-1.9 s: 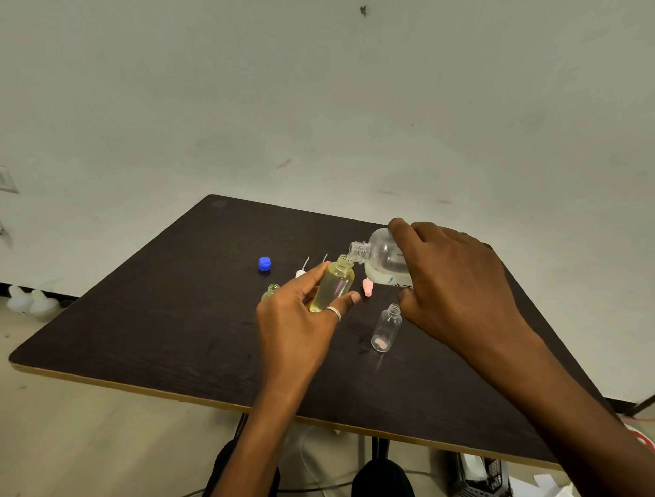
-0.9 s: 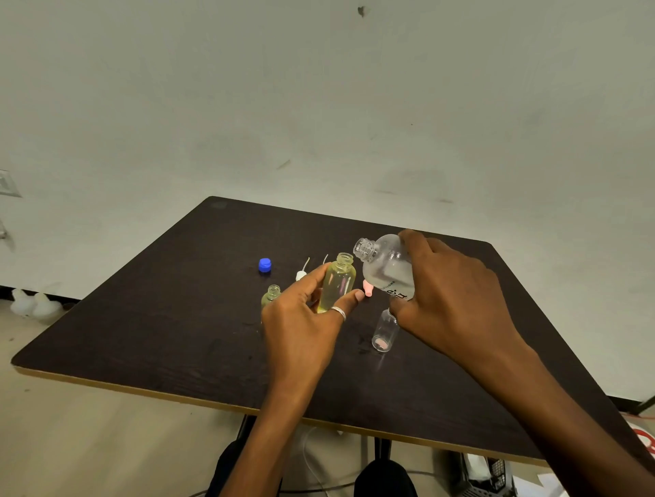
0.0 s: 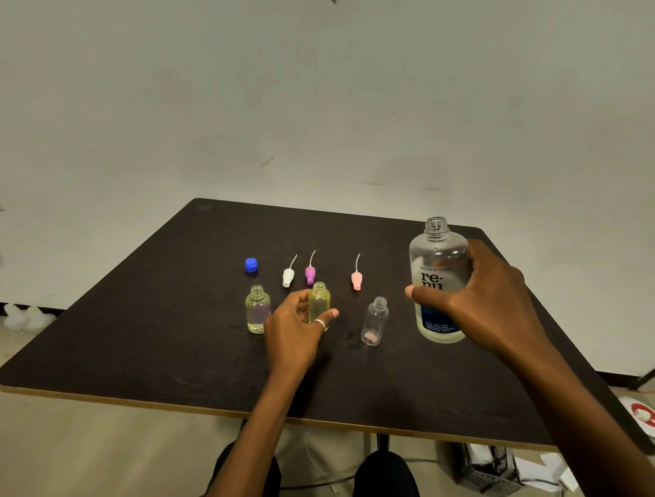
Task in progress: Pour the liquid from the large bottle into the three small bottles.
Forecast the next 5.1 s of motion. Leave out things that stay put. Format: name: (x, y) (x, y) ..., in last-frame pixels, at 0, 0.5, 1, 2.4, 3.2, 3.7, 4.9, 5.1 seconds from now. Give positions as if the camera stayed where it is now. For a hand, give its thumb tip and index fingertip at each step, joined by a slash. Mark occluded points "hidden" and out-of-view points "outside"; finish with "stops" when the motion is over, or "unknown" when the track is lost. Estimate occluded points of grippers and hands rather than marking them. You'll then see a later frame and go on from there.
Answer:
large clear Renu bottle with blue label: (440, 284) (446, 291) (451, 298) (431, 293) (434, 289) stops
small slim yellowish bottle: (318, 303) (323, 312) (331, 308) stops
small clear colorless bottle: (375, 322) (375, 322) (375, 322) (359, 297) (371, 303) (373, 305) stops
left hand: (335, 311)/(316, 293) (341, 324)/(310, 296) (389, 333)/(359, 295) (377, 313)/(354, 273) (386, 320)/(361, 279) (389, 322)/(363, 282) (393, 324)/(372, 286) (393, 325)/(372, 287)
right hand: (409, 288)/(438, 248) (417, 296)/(445, 254) (422, 306)/(450, 261) (411, 317)/(431, 261) (430, 319)/(440, 251) (438, 315)/(438, 251) (443, 311)/(439, 250) (443, 311)/(437, 251)

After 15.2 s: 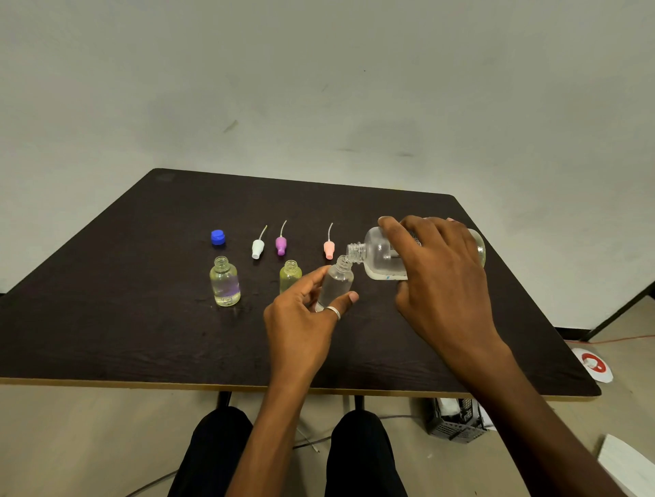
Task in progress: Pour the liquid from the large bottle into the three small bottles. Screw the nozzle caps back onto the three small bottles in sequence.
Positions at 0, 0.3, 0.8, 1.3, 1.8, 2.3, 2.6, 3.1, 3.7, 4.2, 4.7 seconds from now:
large clear Renu bottle with blue label: (399, 254) (399, 255) (396, 257) (394, 260) (406, 268) (408, 266) (411, 267) (409, 268) (412, 272) (402, 268) (402, 268)
left hand: (356, 296)/(336, 264) (356, 295)/(337, 264) (355, 294)/(335, 262) (351, 291)/(333, 259) (353, 290)/(334, 265) (356, 292)/(338, 272) (356, 293)/(337, 273) (357, 294)/(338, 274) (357, 296)/(338, 274) (358, 300)/(323, 270) (307, 299)/(286, 277)
right hand: (408, 283)/(394, 223) (407, 282)/(393, 223) (402, 283)/(392, 225) (377, 284)/(396, 229) (379, 276)/(409, 230) (382, 272)/(415, 232) (385, 272)/(420, 237) (384, 271)/(425, 241) (386, 279)/(426, 253) (406, 277)/(457, 250) (398, 224)/(417, 205)

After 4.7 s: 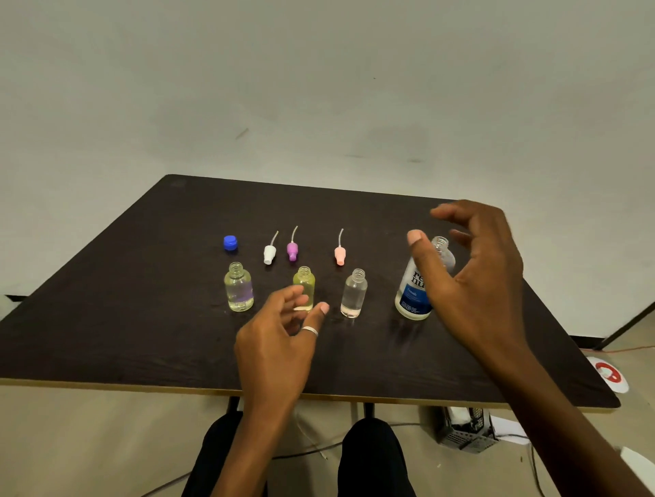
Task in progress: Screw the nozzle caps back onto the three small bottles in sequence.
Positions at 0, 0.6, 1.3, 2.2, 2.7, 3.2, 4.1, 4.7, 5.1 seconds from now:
white spray nozzle cap with tube: (269, 253) (269, 253) (265, 250) (269, 218) (242, 218) (236, 252) (229, 256) (232, 257) (233, 263)
left hand: (322, 306)/(300, 283) (267, 288)/(215, 261) (258, 289)/(223, 269) (253, 287)/(226, 270) stops
right hand: (416, 232)/(434, 214) (259, 231)/(255, 218) (260, 263)/(263, 249) (268, 224)/(263, 209) (245, 227)/(231, 218) (240, 259)/(227, 253) (208, 264)/(245, 254) (217, 261)/(232, 254) (229, 269)/(223, 257)

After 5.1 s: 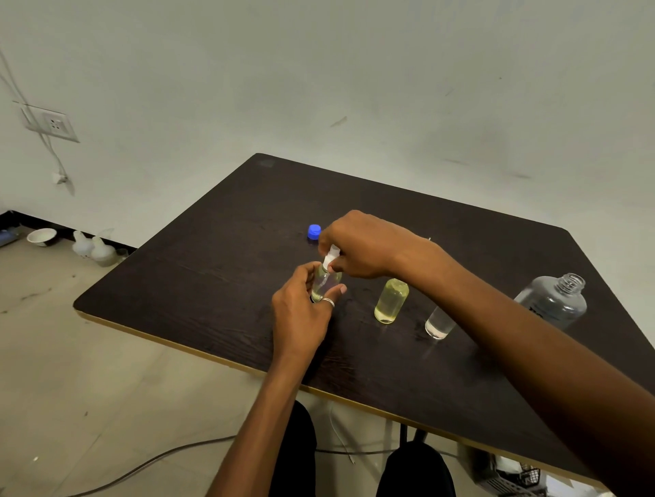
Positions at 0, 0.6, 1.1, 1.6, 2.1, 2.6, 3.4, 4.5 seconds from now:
small slim yellowish bottle: (391, 301) (391, 301) (391, 301) (391, 301) (391, 301) (391, 301) (391, 301) (379, 295)
left hand: (342, 287)/(319, 264) (343, 287)/(321, 269) (343, 287)/(320, 268) (337, 290)/(321, 273) (335, 292)/(322, 274) (347, 287)/(321, 266) (409, 325)/(378, 280) (394, 305)/(380, 281)
right hand: (326, 262)/(320, 248) (313, 251)/(350, 255) (328, 262)/(322, 254) (315, 249)/(341, 254) (318, 245)/(341, 253) (337, 211)/(386, 248) (415, 210)/(446, 246) (375, 252)/(372, 246)

